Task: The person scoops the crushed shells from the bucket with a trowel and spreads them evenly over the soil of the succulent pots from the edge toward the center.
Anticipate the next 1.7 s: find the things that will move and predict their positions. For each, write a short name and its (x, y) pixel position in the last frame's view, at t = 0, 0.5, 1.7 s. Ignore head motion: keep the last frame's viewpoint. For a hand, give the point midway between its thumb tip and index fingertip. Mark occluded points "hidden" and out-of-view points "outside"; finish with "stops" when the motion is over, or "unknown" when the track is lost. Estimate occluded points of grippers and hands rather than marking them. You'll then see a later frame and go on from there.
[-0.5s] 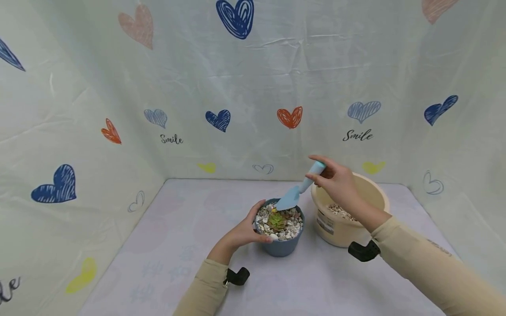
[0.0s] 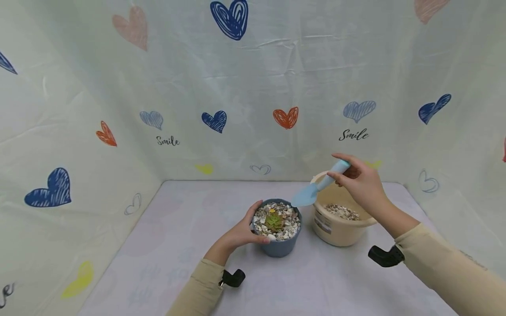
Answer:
light blue plastic trowel: (319, 186) (345, 184) (361, 211)
left hand: (265, 220) (263, 220) (263, 207)
right hand: (331, 165) (364, 163) (372, 199)

